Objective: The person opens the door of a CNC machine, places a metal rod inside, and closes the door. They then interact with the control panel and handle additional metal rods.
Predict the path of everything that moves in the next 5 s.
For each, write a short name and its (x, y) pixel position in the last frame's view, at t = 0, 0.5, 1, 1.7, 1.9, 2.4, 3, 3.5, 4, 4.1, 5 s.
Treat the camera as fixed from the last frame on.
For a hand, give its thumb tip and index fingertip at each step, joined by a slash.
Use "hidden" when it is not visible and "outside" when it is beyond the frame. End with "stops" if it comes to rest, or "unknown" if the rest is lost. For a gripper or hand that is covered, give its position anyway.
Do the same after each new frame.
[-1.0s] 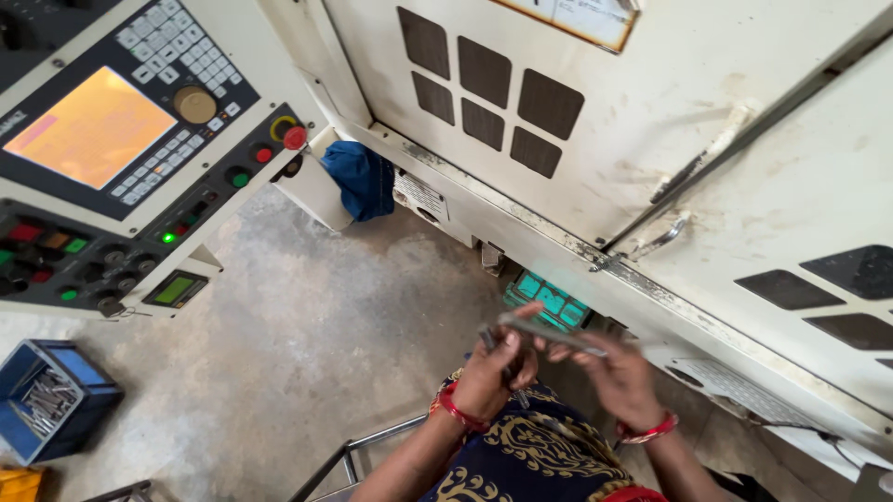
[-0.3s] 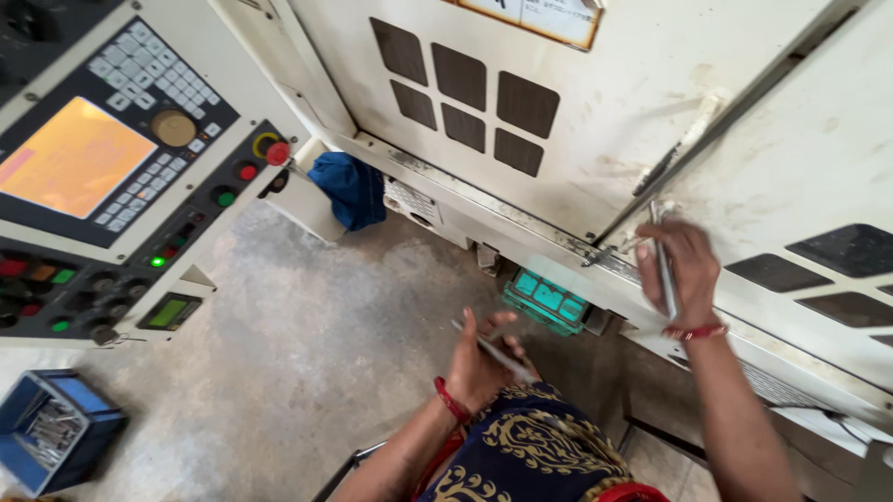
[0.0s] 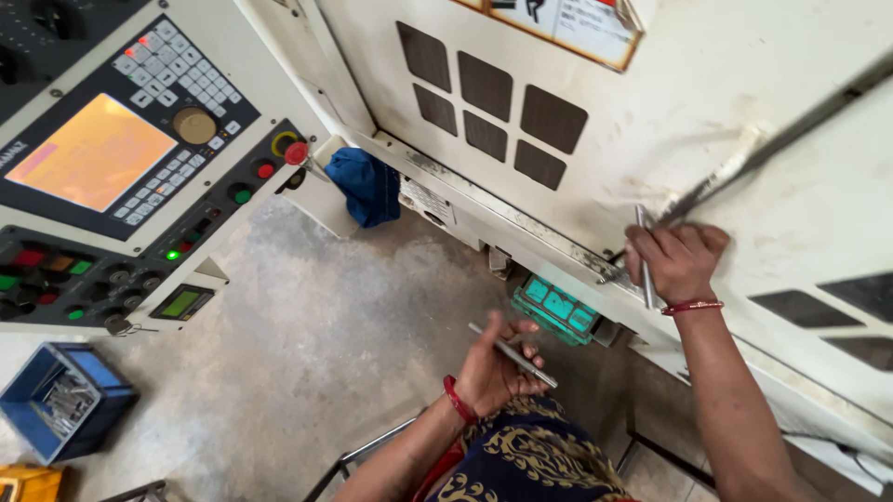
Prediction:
steel rod: (645, 258) (643, 280) (635, 283) (634, 283) (634, 282) (636, 284) (635, 284) (635, 285) (637, 284) (638, 285) (648, 282)
steel rod: (512, 354) (619, 239) (639, 237) (637, 235) (637, 234) (640, 233) (639, 233) (641, 235) (640, 237) (640, 236) (659, 226)
left hand: (491, 313)/(532, 331) (651, 214)/(670, 200) (681, 205)/(662, 231) (685, 216)/(680, 220) (682, 217)/(678, 221) (686, 217)/(684, 216) (685, 219)/(681, 222) (685, 221)/(680, 225) (686, 222)/(681, 220) (685, 222)/(681, 215) (699, 216)/(693, 192)
right hand: (639, 240)/(636, 235) (625, 249)/(637, 240) (632, 249)/(638, 249) (631, 241)/(636, 241) (633, 240)/(637, 239) (631, 243)/(639, 239) (630, 244)/(639, 237) (633, 240)/(641, 233) (635, 236)/(643, 229) (636, 235)/(644, 228) (642, 223)/(654, 217)

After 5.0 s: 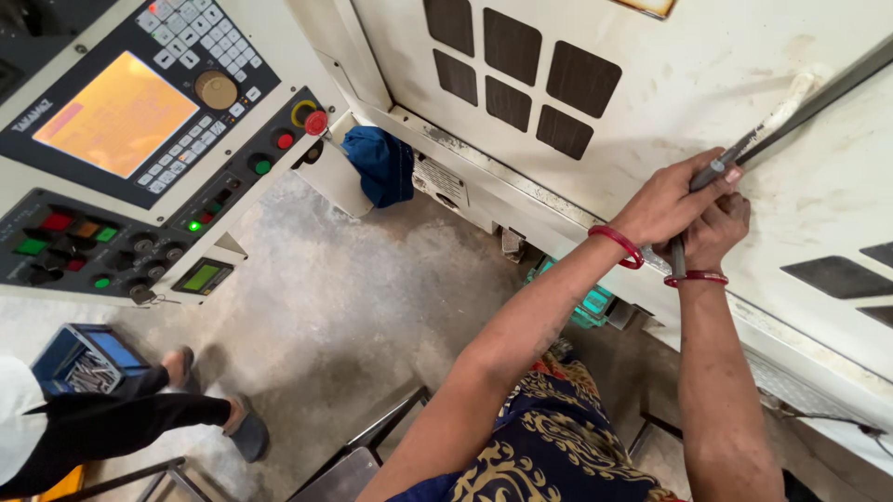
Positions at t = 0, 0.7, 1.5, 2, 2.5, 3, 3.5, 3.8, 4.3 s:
steel rod: (691, 192) (685, 193) (684, 200) (677, 200) stops
left hand: (736, 179)/(727, 156) (730, 183)/(730, 155) (723, 191)/(725, 165) (720, 189)/(724, 167) (721, 189)/(715, 160) (722, 187)/(726, 173) (723, 186)/(728, 178) stops
right hand: (672, 190)/(686, 183) (671, 191)/(687, 173) (692, 189)/(691, 182) (684, 188)/(692, 175) (687, 185)/(694, 169) (680, 181)/(693, 166) (685, 181)/(693, 166) (676, 186)/(685, 172) (663, 208)/(669, 186)

